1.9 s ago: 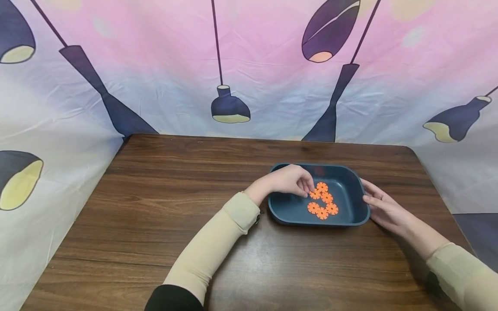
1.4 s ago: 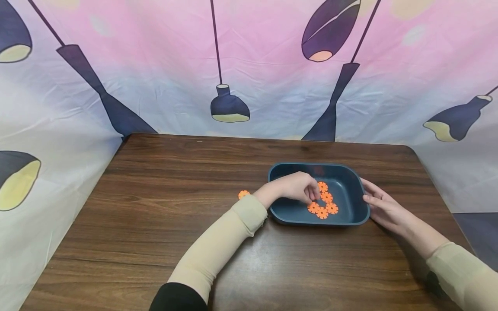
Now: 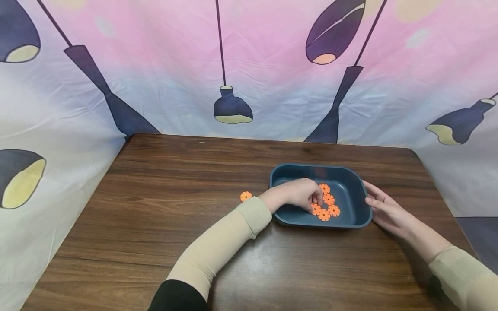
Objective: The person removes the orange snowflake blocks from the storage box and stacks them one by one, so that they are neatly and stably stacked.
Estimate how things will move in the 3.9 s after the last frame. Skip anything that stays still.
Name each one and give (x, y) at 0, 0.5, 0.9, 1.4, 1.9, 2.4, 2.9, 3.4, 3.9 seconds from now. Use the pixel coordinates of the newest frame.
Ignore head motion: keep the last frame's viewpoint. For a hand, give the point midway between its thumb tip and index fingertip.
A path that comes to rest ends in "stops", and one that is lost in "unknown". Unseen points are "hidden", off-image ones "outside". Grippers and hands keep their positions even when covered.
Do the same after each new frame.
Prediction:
orange snowflake block: (316, 210) (312, 209) (308, 197) (294, 190) (274, 184) (255, 188) (248, 195) stops
left hand: (311, 210) (308, 204) (304, 193) (290, 185) (269, 178) (249, 184) (241, 189) stops

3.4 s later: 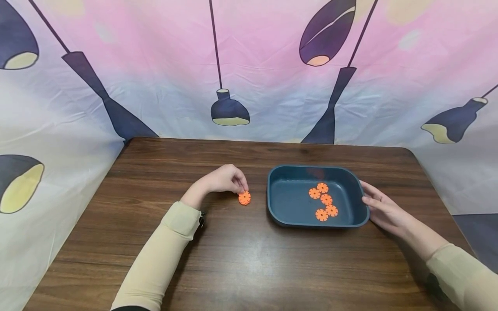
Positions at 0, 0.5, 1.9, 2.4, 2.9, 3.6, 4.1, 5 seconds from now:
left hand: (238, 192) (238, 193) (279, 180) (298, 192) (312, 201) (317, 213) stops

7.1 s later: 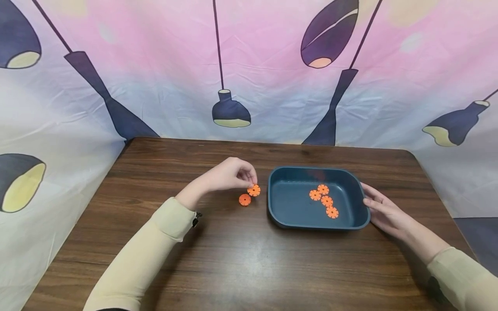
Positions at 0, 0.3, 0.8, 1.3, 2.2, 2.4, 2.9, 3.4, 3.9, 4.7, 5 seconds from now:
orange snowflake block: (254, 190) (248, 195) (245, 199) stops
left hand: (247, 186) (241, 191) (238, 194) (237, 193) (238, 193) (239, 191) (254, 181) (280, 179) (302, 187) (323, 200) (326, 206)

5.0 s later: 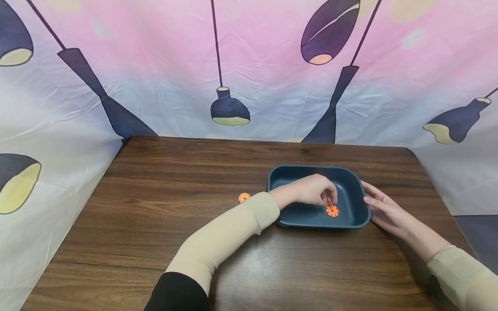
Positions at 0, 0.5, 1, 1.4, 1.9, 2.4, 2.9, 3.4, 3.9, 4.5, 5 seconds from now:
orange snowflake block: (332, 211) (332, 211) (332, 211) (333, 211) (332, 211) (330, 212) (328, 216) (322, 209) (315, 194) (282, 181) (257, 185)
left hand: (326, 205) (332, 212) (332, 212) (331, 213) (331, 213) (328, 215) (325, 218) (320, 206) (313, 191) (280, 179) (253, 182)

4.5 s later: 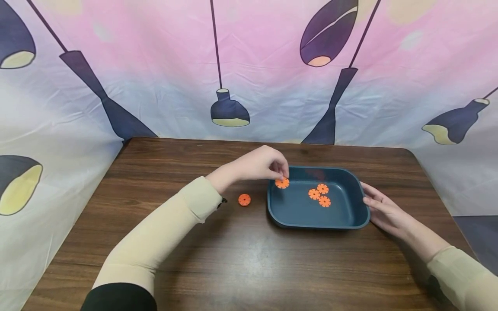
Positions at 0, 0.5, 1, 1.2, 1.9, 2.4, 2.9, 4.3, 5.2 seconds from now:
orange snowflake block: (282, 182) (257, 187) (247, 193) (247, 196) (244, 199) stops
left hand: (280, 180) (253, 183) (242, 189) (241, 191) (239, 193) (238, 193) (247, 184) (305, 183) (312, 196)

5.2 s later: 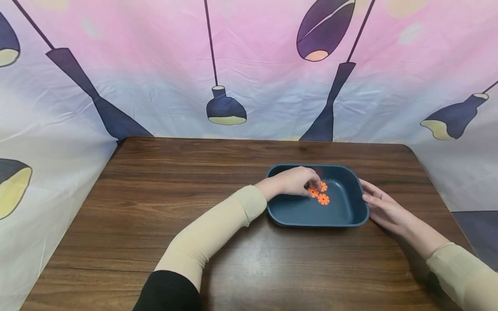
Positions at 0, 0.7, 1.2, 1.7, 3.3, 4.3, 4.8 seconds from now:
orange snowflake block: (314, 193) (312, 193) (311, 195) (308, 197) (267, 182) (243, 194) (242, 196)
left hand: (311, 194) (310, 195) (310, 197) (306, 200) (264, 178) (236, 189) (235, 190)

